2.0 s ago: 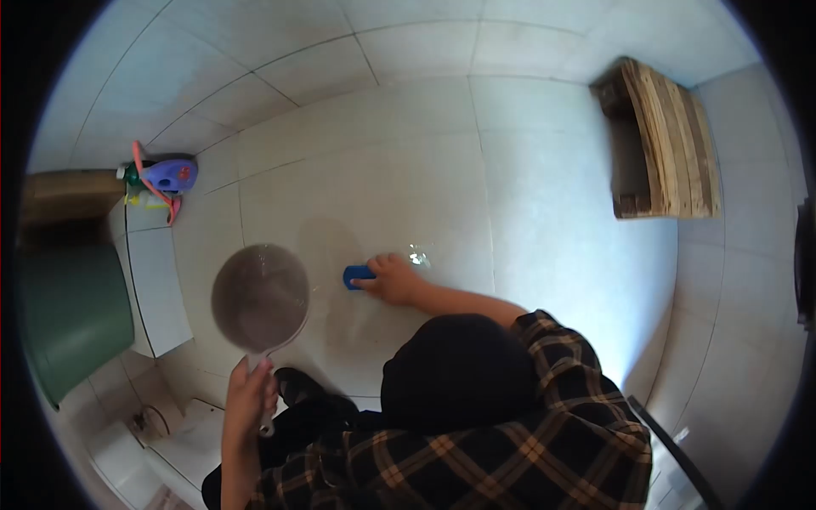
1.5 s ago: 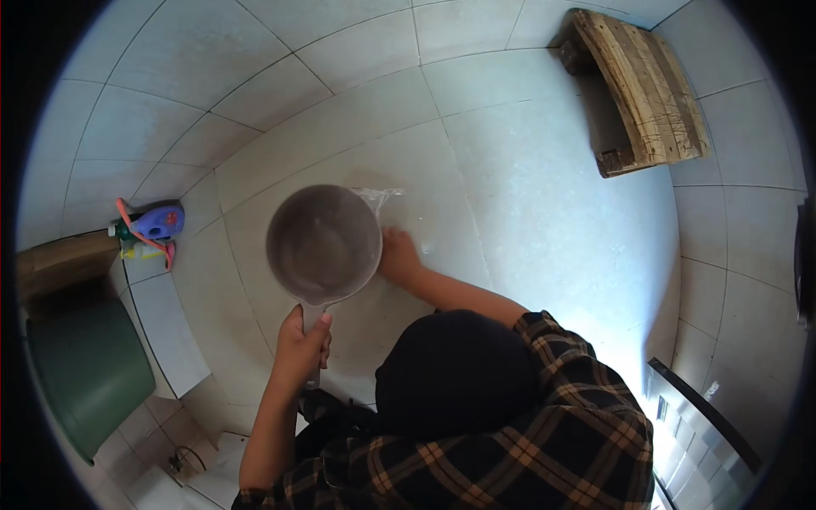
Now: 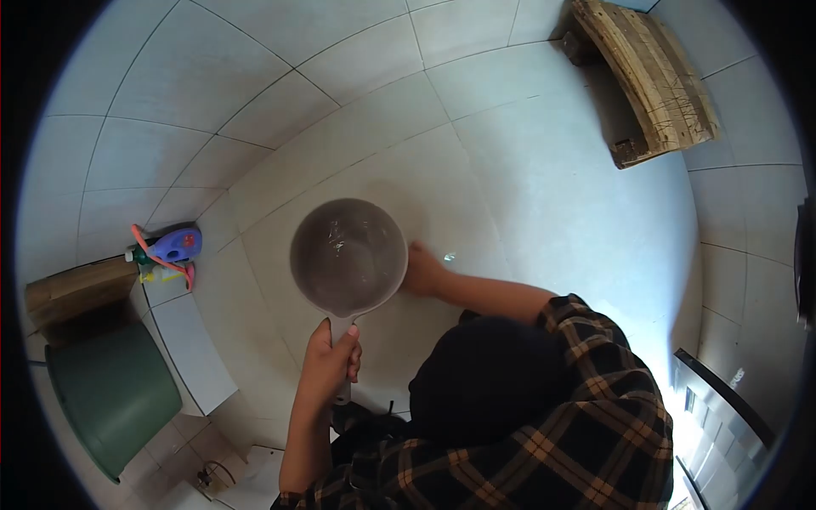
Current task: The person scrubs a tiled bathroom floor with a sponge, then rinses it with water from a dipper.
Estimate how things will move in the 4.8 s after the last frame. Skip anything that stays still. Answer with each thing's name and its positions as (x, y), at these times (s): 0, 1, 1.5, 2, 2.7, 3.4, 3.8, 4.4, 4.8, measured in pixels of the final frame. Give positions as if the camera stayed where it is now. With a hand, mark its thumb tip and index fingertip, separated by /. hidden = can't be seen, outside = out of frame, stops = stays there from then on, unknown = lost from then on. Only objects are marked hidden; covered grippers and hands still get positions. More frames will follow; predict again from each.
gray plastic water dipper: (348, 258) (316, 234) (294, 252) (322, 239) (338, 239) (341, 267) (331, 275) (333, 282) (320, 278)
blue scrubbing sponge: hidden (472, 108) (373, 156) (360, 133) (432, 135) (434, 135) (418, 148) (450, 115) (418, 98)
left hand: (356, 326)/(352, 332) (315, 300)/(322, 303) (293, 306)/(304, 311) (324, 290)/(334, 296) (342, 290)/(348, 297) (342, 323)/(352, 330) (340, 325)/(348, 331) (340, 329)/(350, 337) (327, 328)/(337, 337)
right hand: (390, 272)/(384, 265) (462, 120)/(471, 103) (378, 170)/(378, 163) (362, 142)/(363, 133) (431, 155)/(431, 133) (431, 151)/(434, 132) (415, 165)/(418, 145) (443, 129)/(448, 109) (406, 115)/(411, 97)

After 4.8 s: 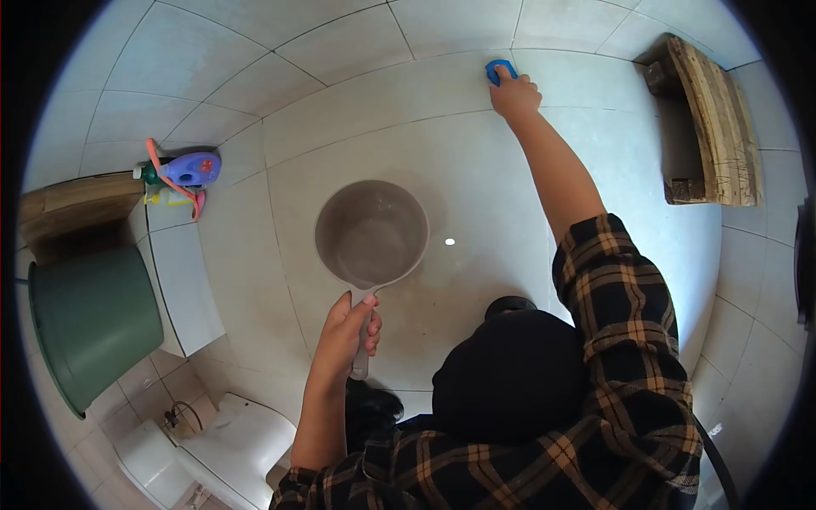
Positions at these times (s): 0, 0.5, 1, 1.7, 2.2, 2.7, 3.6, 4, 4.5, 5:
gray plastic water dipper: (371, 235) (329, 210) (379, 181) (517, 150) (614, 176) (598, 109) (553, 99) (542, 127) (558, 138) (557, 146)
blue scrubbing sponge: (501, 74) (442, 108) (494, 152) (562, 223) (641, 217) (655, 143) (548, 135) (631, 103) (644, 125) (655, 145)
left hand: (368, 294)/(374, 305) (336, 274)/(336, 280) (369, 254)/(366, 256) (483, 206)/(468, 216) (583, 221)/(568, 225) (580, 155)/(567, 157) (538, 138)/(527, 149) (526, 173)/(513, 184) (543, 191)/(528, 202) (538, 194)/(528, 207)
right hand: (485, 87)/(494, 70) (443, 126)/(439, 108) (430, 200)/(421, 189) (553, 242)/(557, 219) (628, 222)/(641, 214) (642, 144)/(655, 138) (549, 149)/(549, 129) (620, 104)/(630, 104) (650, 143)/(666, 135) (644, 146)/(658, 137)

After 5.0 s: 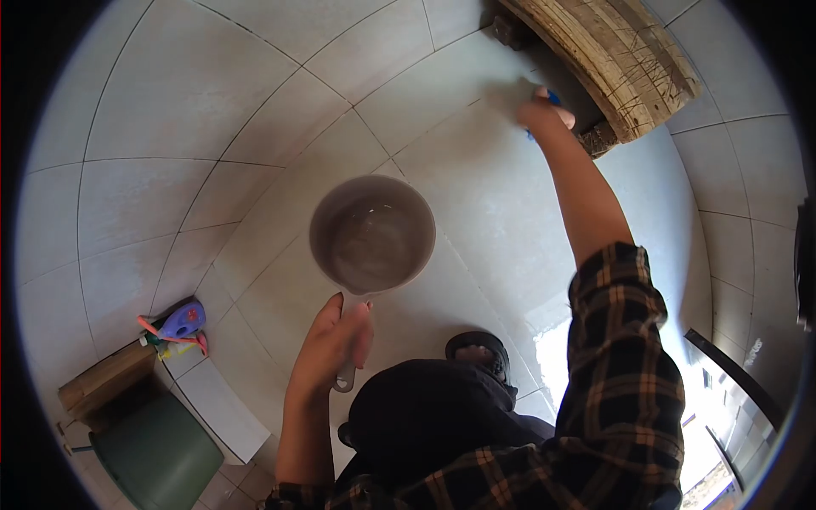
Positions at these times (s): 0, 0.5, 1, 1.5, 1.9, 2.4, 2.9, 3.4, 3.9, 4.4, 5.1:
gray plastic water dipper: (372, 236) (368, 233) (348, 245) (357, 246) (358, 237) (422, 231) (438, 265) (418, 263) (399, 262) (423, 240) (456, 214)
blue scrubbing sponge: (546, 105) (499, 92) (429, 121) (486, 115) (455, 115) (604, 197) (630, 223) (651, 246) (618, 204) (612, 169) (645, 156)
left hand: (362, 302)/(369, 308) (360, 296)/(367, 302) (344, 303)/(351, 307) (352, 303)/(359, 309) (362, 303)/(368, 306) (411, 298)/(407, 302) (427, 325)/(422, 328) (407, 321)/(407, 323) (389, 322)/(391, 324) (409, 304)/(411, 309) (442, 278)/(440, 283)
right hand: (533, 114)/(547, 92) (482, 101)/(497, 86) (425, 139)/(426, 115) (490, 123)/(489, 97) (450, 132)/(451, 108) (589, 206)/(604, 189) (450, 269)/(446, 244) (639, 243)/(656, 243) (608, 215)/(620, 200) (601, 175)/(614, 164) (635, 160)/(648, 152)

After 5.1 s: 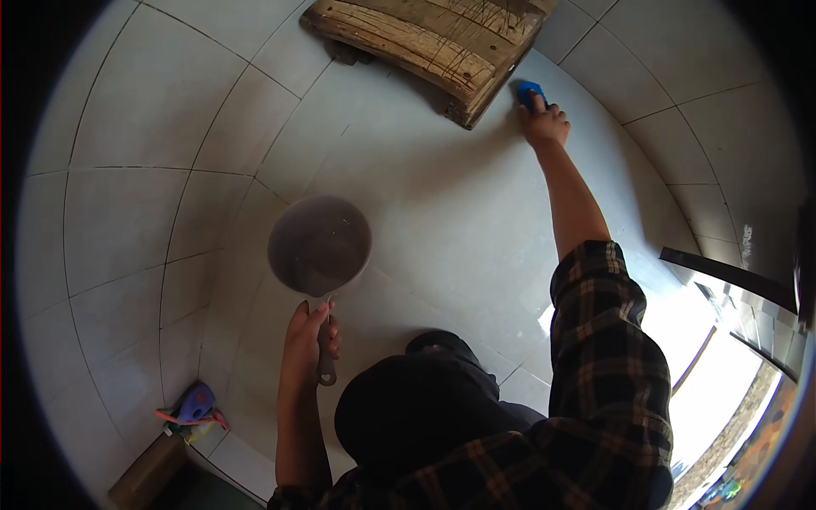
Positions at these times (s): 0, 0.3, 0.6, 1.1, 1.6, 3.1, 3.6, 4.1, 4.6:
gray plastic water dipper: (319, 247) (313, 264) (320, 261) (352, 260) (320, 288) (308, 316) (385, 269) (286, 282) (242, 321)
blue scrubbing sponge: (532, 98) (502, 124) (547, 97) (608, 184) (629, 218) (593, 245) (593, 221) (592, 197) (444, 167)
left hand: (323, 305)/(330, 309) (320, 318)/(327, 323) (324, 314)/(329, 319) (353, 324)/(354, 325) (326, 353)/(330, 350) (316, 369)/(317, 370) (379, 336)/(365, 324) (301, 333)/(303, 335) (255, 369)/(262, 369)
right hand: (521, 108)/(534, 94) (489, 142)/(502, 118) (538, 108)/(550, 93) (593, 185)/(614, 182) (613, 214)/(630, 212) (579, 253)/(596, 239) (422, 241)/(426, 217) (577, 198)/(597, 195) (438, 185)/(443, 160)

